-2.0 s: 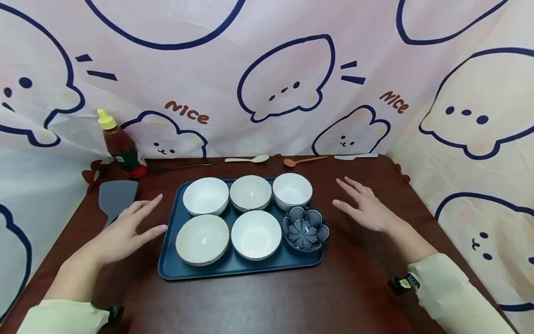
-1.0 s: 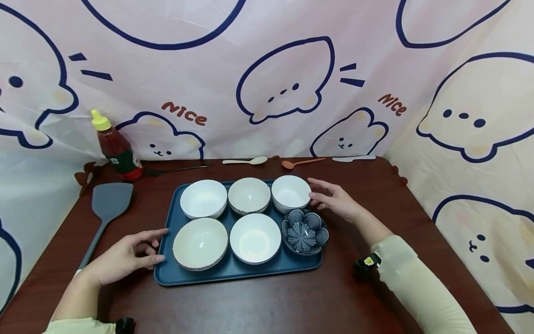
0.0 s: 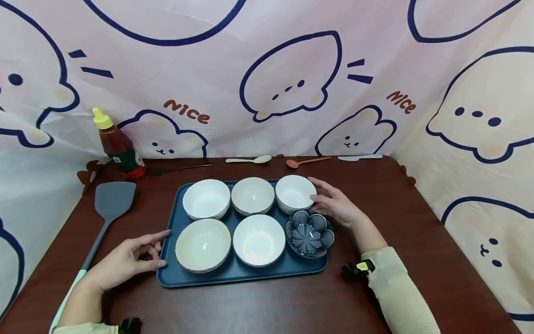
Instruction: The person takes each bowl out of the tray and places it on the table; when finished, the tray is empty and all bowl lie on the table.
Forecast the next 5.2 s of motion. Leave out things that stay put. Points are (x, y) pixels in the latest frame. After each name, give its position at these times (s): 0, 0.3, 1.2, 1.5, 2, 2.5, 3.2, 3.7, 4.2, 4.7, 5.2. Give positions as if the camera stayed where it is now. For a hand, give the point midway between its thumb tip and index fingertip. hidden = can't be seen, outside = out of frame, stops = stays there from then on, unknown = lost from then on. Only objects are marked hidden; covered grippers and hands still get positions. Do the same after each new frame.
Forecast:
small white bowl with dark rim: (295, 194) (295, 194) (320, 173) (323, 174) stops
blue flower-shaped bowl: (310, 235) (310, 235) (310, 235) (310, 235) (310, 235) (310, 235) (310, 235) (309, 234) (310, 235) (318, 228) (343, 212)
right hand: (305, 187) (304, 188) (330, 172) (333, 173) (333, 173) (337, 176) (326, 205) (316, 222) (317, 222) (327, 217) (353, 204)

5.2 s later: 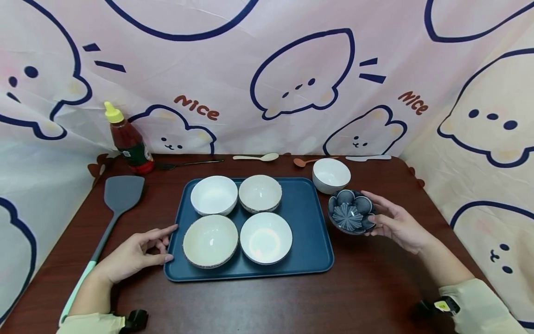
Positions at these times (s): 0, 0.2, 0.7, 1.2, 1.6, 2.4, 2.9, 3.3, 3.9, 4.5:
blue flower-shaped bowl: (351, 212) (361, 206) (373, 191) (371, 178) stops
right hand: (362, 205) (372, 200) (383, 186) (381, 174) (379, 174) (393, 178) (378, 181) (343, 188) (290, 187) (270, 185)

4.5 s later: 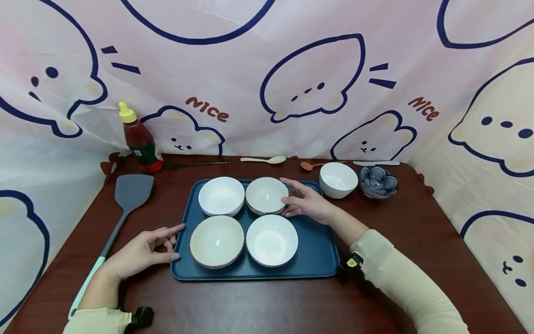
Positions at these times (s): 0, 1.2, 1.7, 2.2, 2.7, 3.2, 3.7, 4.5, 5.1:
cream patterned bowl: (267, 197) (292, 195) (317, 206) (341, 209) (355, 209) (355, 212) (352, 212) stops
right hand: (277, 188) (302, 190) (327, 199) (350, 203) (363, 204) (364, 206) (360, 208) (370, 199) (338, 203)

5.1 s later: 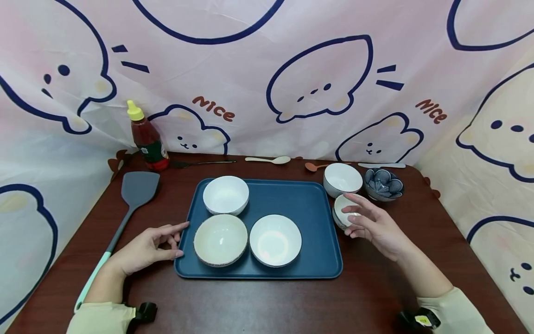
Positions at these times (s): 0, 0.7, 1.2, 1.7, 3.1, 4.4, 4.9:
white ribbed bowl with dark rim: (275, 240) (275, 240) (275, 241) (277, 239) (357, 210) (406, 213) (402, 217)
right hand: (342, 205) (299, 220) (283, 228) (284, 227) (369, 202) (419, 209) (413, 214)

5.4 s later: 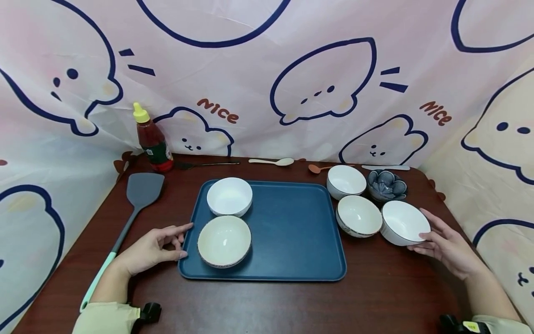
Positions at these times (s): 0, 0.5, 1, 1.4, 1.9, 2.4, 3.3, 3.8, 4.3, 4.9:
white bowl with printed outside: (229, 198) (229, 198) (229, 198) (229, 198) (229, 198) (229, 198) (229, 198) (230, 198) (240, 186) (261, 197)
right hand: (416, 220) (429, 213) (419, 208) (386, 200) (337, 194) (293, 194) (242, 191) (239, 190) (249, 180) (271, 189)

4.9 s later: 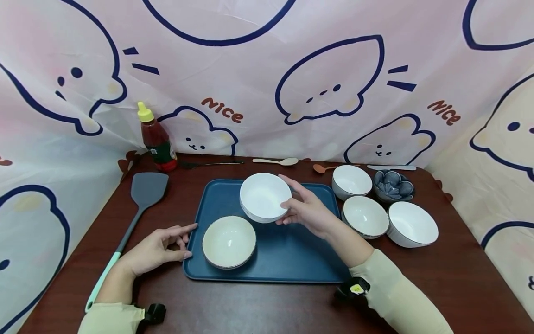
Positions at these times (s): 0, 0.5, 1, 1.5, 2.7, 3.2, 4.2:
white bowl with printed outside: (265, 198) (288, 220) (319, 242) (355, 257) (380, 267) stops
right hand: (276, 189) (297, 209) (327, 229) (363, 242) (382, 252) (388, 250) (380, 226)

